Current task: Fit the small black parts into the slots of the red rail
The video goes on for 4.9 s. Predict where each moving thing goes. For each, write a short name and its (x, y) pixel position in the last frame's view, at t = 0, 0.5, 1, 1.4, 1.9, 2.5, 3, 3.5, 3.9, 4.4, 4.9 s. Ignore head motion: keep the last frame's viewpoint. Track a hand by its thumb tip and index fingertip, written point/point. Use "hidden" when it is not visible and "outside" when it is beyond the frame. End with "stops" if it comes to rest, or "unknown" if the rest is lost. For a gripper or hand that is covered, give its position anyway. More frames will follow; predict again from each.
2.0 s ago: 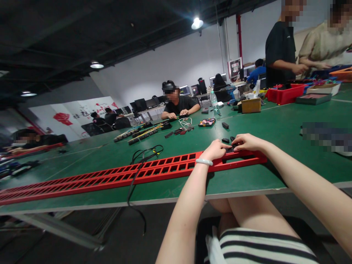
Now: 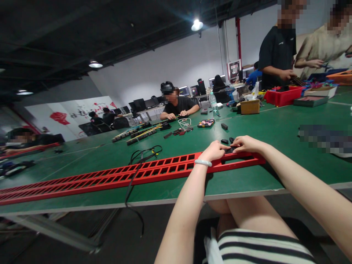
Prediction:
left hand: (223, 151)/(230, 148) (223, 151)/(230, 148) (223, 151)/(230, 146) (227, 149)/(230, 137) (232, 152)/(226, 130) (234, 151)/(230, 134) (236, 155)/(238, 146) stops
right hand: (234, 153)/(231, 148) (234, 151)/(230, 149) (233, 152)/(229, 144) (230, 147)/(228, 141) (228, 150)/(225, 141) (231, 145)/(229, 138) (240, 147)/(237, 141) (240, 150)/(236, 144) stops

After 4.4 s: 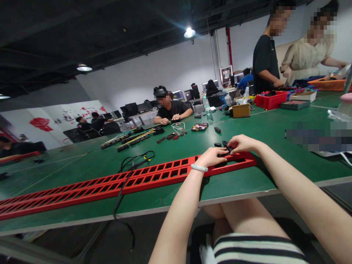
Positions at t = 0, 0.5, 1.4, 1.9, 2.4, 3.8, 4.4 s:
right hand: (233, 155)/(229, 149) (233, 154)/(228, 149) (232, 154)/(227, 150) (232, 154)/(228, 150) (232, 154)/(228, 151) (233, 153)/(231, 153) (230, 146)/(227, 147)

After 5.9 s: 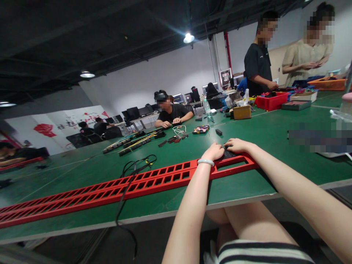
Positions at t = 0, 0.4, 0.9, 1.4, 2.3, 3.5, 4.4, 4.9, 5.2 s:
small black plastic part: hidden hidden hidden hidden (217, 147) hidden (212, 149) (208, 148) (208, 149)
small black plastic part: hidden hidden hidden (225, 148) (226, 142) hidden (212, 144) (222, 139) (222, 140)
left hand: (223, 149)/(223, 150) (225, 149)/(229, 149) (225, 150)/(225, 151) (225, 151)/(225, 151) (216, 143)/(218, 145) (212, 137)/(219, 138) (212, 139)/(212, 142) (207, 140)/(207, 142) (207, 140)/(207, 142)
right hand: (228, 149)/(224, 146) (226, 149)/(224, 148) (229, 151)/(227, 150) (228, 150)/(226, 149) (226, 146)/(222, 144) (212, 146)/(209, 140) (213, 147)/(210, 144) (219, 141)/(218, 137) (219, 141)/(218, 140)

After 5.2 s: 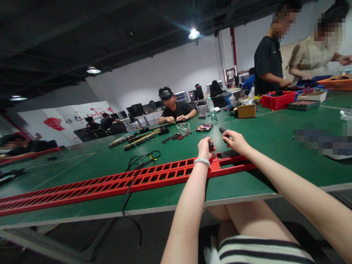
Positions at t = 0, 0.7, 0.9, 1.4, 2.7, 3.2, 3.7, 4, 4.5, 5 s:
small black plastic part: (211, 146) (210, 147) (210, 147) (210, 147) (211, 148) (211, 147) (211, 147) (211, 147) (214, 150) (219, 156)
small black plastic part: (226, 138) (226, 156) (226, 158) (227, 159) (224, 162) (224, 162) (222, 164) (224, 165) hidden hidden
left hand: (211, 137)/(210, 139) (210, 138)/(209, 140) (210, 139)/(209, 141) (210, 139)/(208, 141) (210, 139)/(209, 141) (211, 139)/(210, 141) (211, 139)/(209, 141) (211, 139)/(210, 141) (210, 140)/(212, 143) (211, 147)/(217, 151)
right hand: (223, 139)/(221, 137) (226, 165)/(223, 154) (228, 167)/(223, 157) (228, 170)/(224, 159) (227, 170)/(223, 160) (227, 170)/(223, 160) (224, 167)/(226, 168) (225, 169)/(224, 164) (226, 168)/(220, 153) (226, 163)/(216, 154)

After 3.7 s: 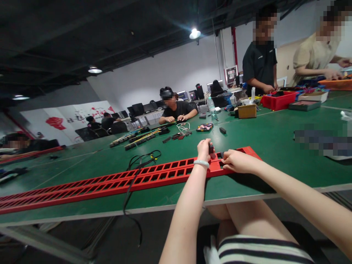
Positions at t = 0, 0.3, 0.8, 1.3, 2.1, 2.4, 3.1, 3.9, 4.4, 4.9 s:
small black plastic part: (211, 147) (211, 147) (214, 151) (218, 156) (216, 156) (217, 155) (214, 155) (214, 157) (209, 159) (209, 159)
left hand: (211, 139)/(209, 141) (211, 139)/(210, 141) (210, 140)/(212, 143) (211, 147)/(217, 151) (222, 153)/(219, 153) (222, 152)/(221, 152) (217, 153)/(215, 152) (217, 155)/(216, 154) (212, 155)/(211, 155) (212, 155)/(212, 155)
right hand: (224, 167)/(226, 168) (225, 170)/(224, 165) (226, 168)/(219, 153) (226, 164)/(216, 155) (228, 166)/(218, 158) (228, 166)/(219, 158) (233, 163)/(226, 156) (232, 167)/(227, 157) (232, 167)/(225, 158) (232, 167)/(225, 159)

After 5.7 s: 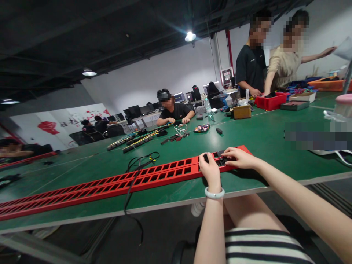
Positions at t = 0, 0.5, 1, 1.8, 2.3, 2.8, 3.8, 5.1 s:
small black plastic part: (206, 158) (207, 158) (206, 158) (209, 158) (216, 157) (217, 156) (220, 156) (215, 158)
left hand: (209, 154)/(209, 154) (209, 154)/(209, 155) (209, 154)/(209, 154) (213, 154)/(212, 154) (222, 155)/(219, 154) (223, 156)/(221, 153) (226, 156)/(222, 151) (217, 158)/(218, 151)
right hand: (227, 164)/(221, 157) (228, 165)/(222, 160) (228, 164)/(223, 162) (227, 165)/(224, 164) (227, 162)/(218, 151) (227, 163)/(218, 153) (229, 162)/(220, 154) (235, 163)/(225, 156)

